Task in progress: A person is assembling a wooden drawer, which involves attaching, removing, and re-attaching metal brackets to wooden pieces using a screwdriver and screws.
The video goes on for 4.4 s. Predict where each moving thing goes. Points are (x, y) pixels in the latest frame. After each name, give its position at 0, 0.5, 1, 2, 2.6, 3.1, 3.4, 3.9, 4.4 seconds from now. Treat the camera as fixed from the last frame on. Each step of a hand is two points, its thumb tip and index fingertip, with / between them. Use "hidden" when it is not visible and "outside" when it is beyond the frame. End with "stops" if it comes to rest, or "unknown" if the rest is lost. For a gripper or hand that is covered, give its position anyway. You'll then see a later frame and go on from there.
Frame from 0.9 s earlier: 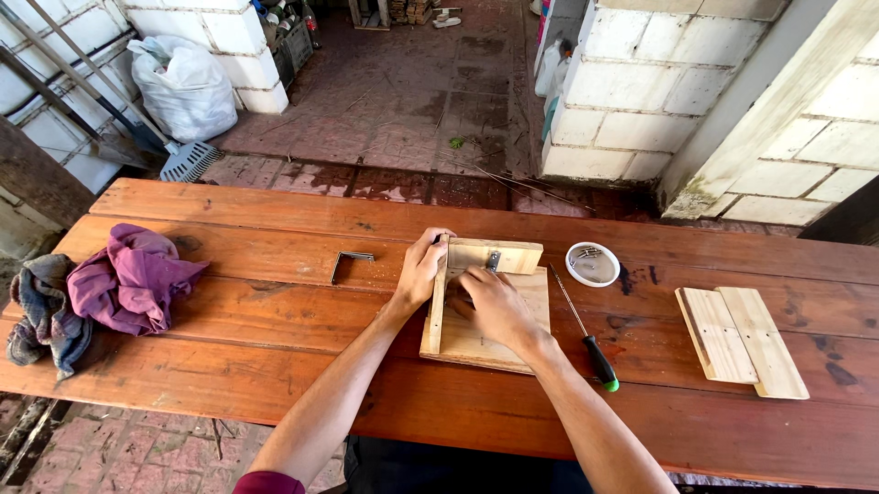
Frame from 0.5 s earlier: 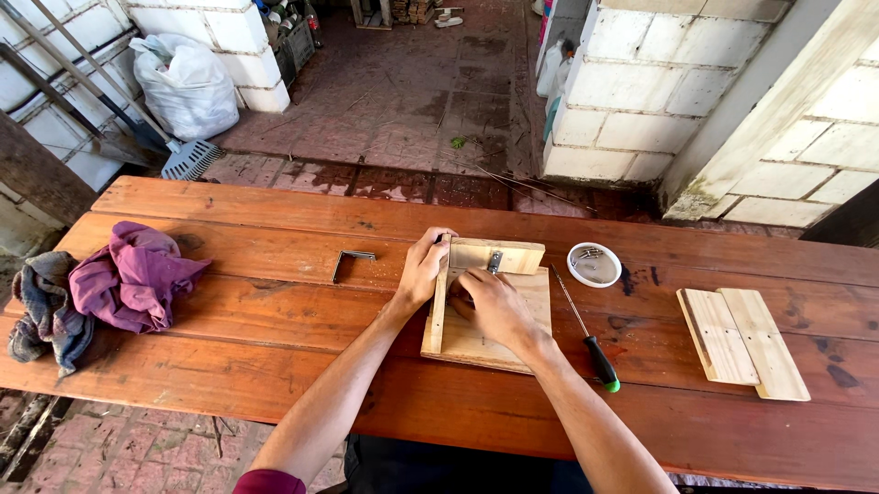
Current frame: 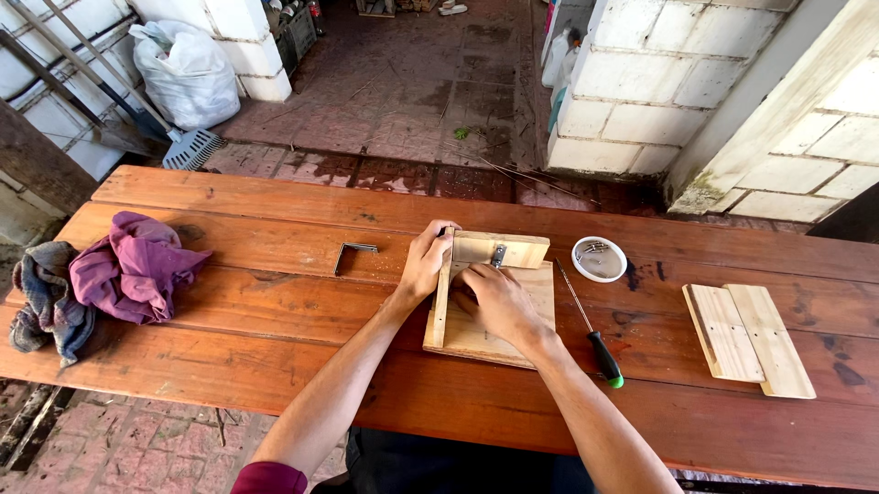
light wooden side plank with screw holes: (441, 292) (440, 292) (442, 292) (445, 295) (446, 295) (413, 287) (417, 282) (513, 299) (772, 330)
left hand: (449, 236)/(461, 228) (449, 236)/(461, 228) (449, 235)/(461, 228) (454, 238)/(464, 231) (453, 239)/(464, 233) (410, 222)/(414, 227) (394, 220)/(401, 225) (425, 225)/(448, 214) (454, 239)/(470, 237)
right hand: (459, 297)/(465, 291) (461, 298)/(465, 290) (467, 289)/(469, 277) (621, 253)/(620, 244) (617, 259)/(617, 258) (577, 277)/(573, 271) (412, 323)/(442, 291) (515, 364)/(546, 308) (754, 366)/(812, 355)

